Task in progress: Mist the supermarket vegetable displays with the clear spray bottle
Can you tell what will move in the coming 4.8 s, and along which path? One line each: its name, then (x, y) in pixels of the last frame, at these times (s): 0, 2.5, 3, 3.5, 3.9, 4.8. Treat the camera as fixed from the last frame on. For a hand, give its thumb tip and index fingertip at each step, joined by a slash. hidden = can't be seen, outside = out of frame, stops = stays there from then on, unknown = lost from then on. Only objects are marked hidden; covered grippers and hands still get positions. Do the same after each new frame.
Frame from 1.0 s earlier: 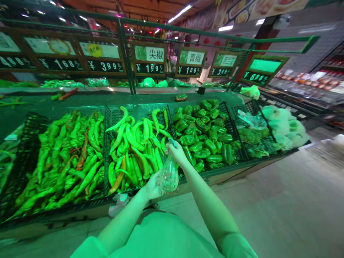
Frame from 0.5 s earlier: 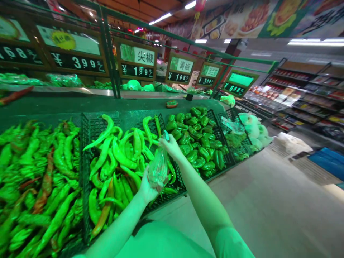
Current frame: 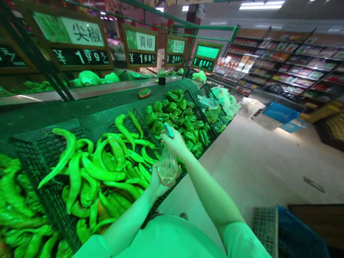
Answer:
clear spray bottle: (168, 162) (242, 204) (234, 182) (209, 156) (202, 143) (210, 119)
right hand: (166, 136)/(165, 136) (231, 186)/(228, 181) (224, 168)/(222, 163) unknown

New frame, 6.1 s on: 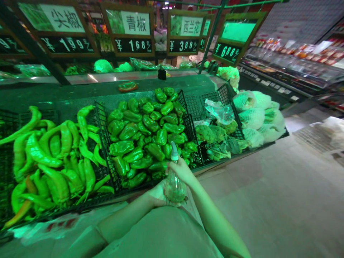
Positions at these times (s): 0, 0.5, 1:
clear spray bottle: (175, 183) (183, 194) (203, 202)
left hand: (172, 179)/(186, 191) (182, 187)/(196, 201) (201, 196)/(215, 212)

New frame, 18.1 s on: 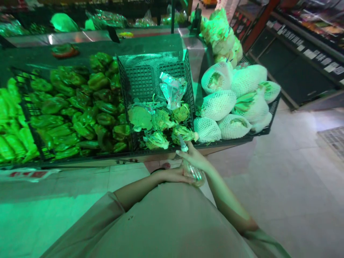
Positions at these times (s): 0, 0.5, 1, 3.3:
clear spray bottle: (192, 169) (199, 176) (225, 190) (251, 113)

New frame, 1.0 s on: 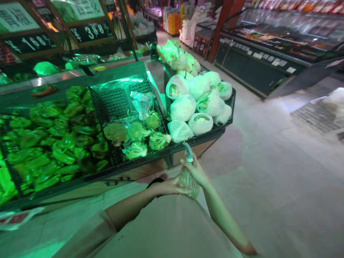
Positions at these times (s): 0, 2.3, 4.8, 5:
clear spray bottle: (189, 178) (194, 109) (215, 123) (204, 132)
left hand: (189, 192)/(194, 178) (197, 113)/(194, 109) (220, 127)/(209, 125) (210, 136)/(200, 133)
right hand: (186, 161)/(186, 153) (190, 94)/(186, 90) (215, 108)/(209, 105) (205, 114)/(199, 112)

